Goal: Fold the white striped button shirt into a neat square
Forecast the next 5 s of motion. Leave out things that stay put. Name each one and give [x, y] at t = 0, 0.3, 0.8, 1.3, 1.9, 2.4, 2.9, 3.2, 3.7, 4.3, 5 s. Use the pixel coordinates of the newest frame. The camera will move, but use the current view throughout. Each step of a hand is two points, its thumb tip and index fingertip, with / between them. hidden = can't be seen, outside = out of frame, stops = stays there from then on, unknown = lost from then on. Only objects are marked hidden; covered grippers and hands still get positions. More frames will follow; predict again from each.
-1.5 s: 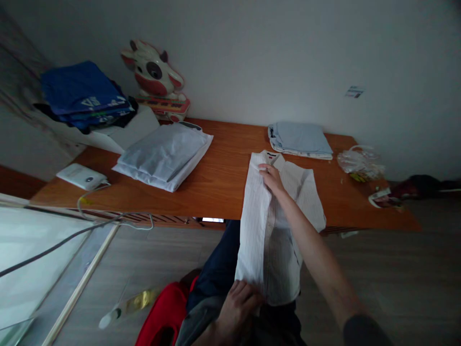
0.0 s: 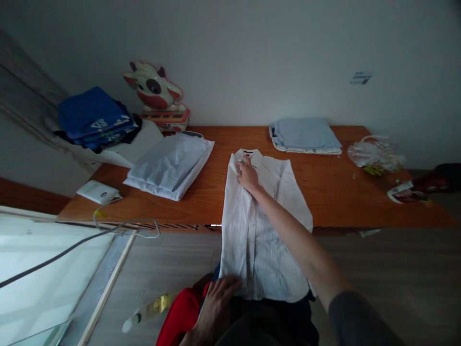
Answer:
white striped button shirt: [263, 223] [264, 220] [269, 223] [267, 227] [255, 225] [252, 223] stops
left hand: [228, 304]/[242, 289] [259, 259]/[266, 260] [313, 200]/[294, 193] [292, 195]/[292, 193] [278, 196]/[267, 179] [262, 195]/[262, 175] unknown
right hand: [239, 171]/[234, 164] [304, 231]/[301, 220] [317, 275]/[314, 271] [312, 284]/[311, 281] [276, 309]/[270, 287] [255, 292]/[246, 276] [263, 290]/[250, 271] [260, 289]/[251, 270] [277, 259]/[286, 242] [276, 260]/[277, 243] [270, 271]/[269, 256]

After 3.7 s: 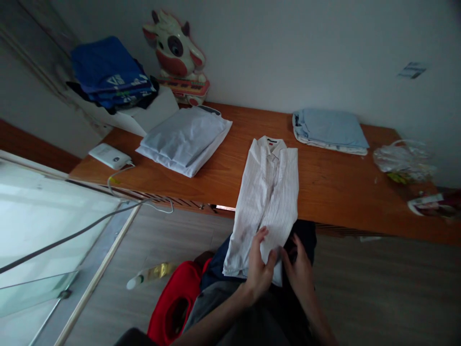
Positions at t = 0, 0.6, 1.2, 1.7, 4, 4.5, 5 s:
left hand: [272, 251]/[268, 234] [274, 254]/[269, 243] [272, 256]/[271, 247] [270, 260]/[268, 252] unknown
right hand: [284, 249]/[294, 234] [285, 249]/[286, 234] [277, 258]/[275, 245] [277, 263]/[275, 250] unknown

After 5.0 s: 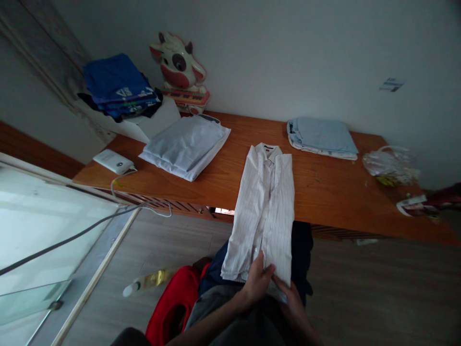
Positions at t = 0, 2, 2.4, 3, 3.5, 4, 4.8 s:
white striped button shirt: [262, 213] [268, 222] [270, 215] [268, 213] [267, 219] [286, 206] [275, 172]
left hand: [276, 268]/[269, 252] [245, 271]/[243, 268] [249, 271]/[247, 272] [248, 266]/[242, 271] [235, 281]/[242, 277] [254, 211]/[252, 212] [256, 173]/[256, 169]
right hand: [276, 275]/[272, 268] [279, 185]/[280, 173] [270, 167]/[278, 157] [295, 280]/[299, 275] [298, 294]/[287, 280] [333, 230]/[319, 224] [293, 181]/[302, 165]

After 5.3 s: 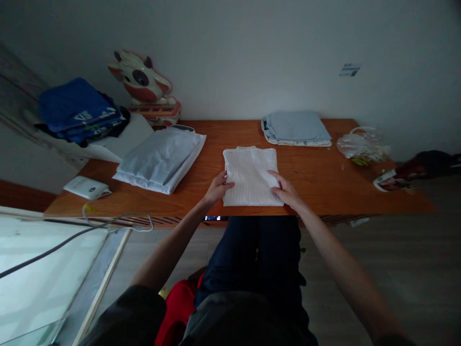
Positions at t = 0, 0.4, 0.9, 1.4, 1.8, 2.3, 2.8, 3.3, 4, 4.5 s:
white striped button shirt: [251, 177] [252, 177] [253, 178] [253, 178] [253, 180] [255, 184] [252, 181] [251, 181] [255, 188] [268, 225]
left hand: [236, 184]/[235, 175] [238, 187]/[237, 175] [243, 191]/[243, 181] [241, 184]/[239, 182] [241, 187]/[243, 188] [236, 172]/[234, 172] [236, 169]/[231, 154] [246, 197]/[247, 187] [240, 224]/[243, 236] [233, 225]/[242, 223]
right hand: [273, 190]/[268, 171] [274, 191]/[270, 172] [274, 191]/[270, 172] [274, 192]/[271, 172] [275, 192]/[271, 172] [275, 189]/[275, 167] [267, 170]/[266, 154] [268, 200]/[268, 189] [275, 231]/[276, 224] [301, 241]/[310, 221]

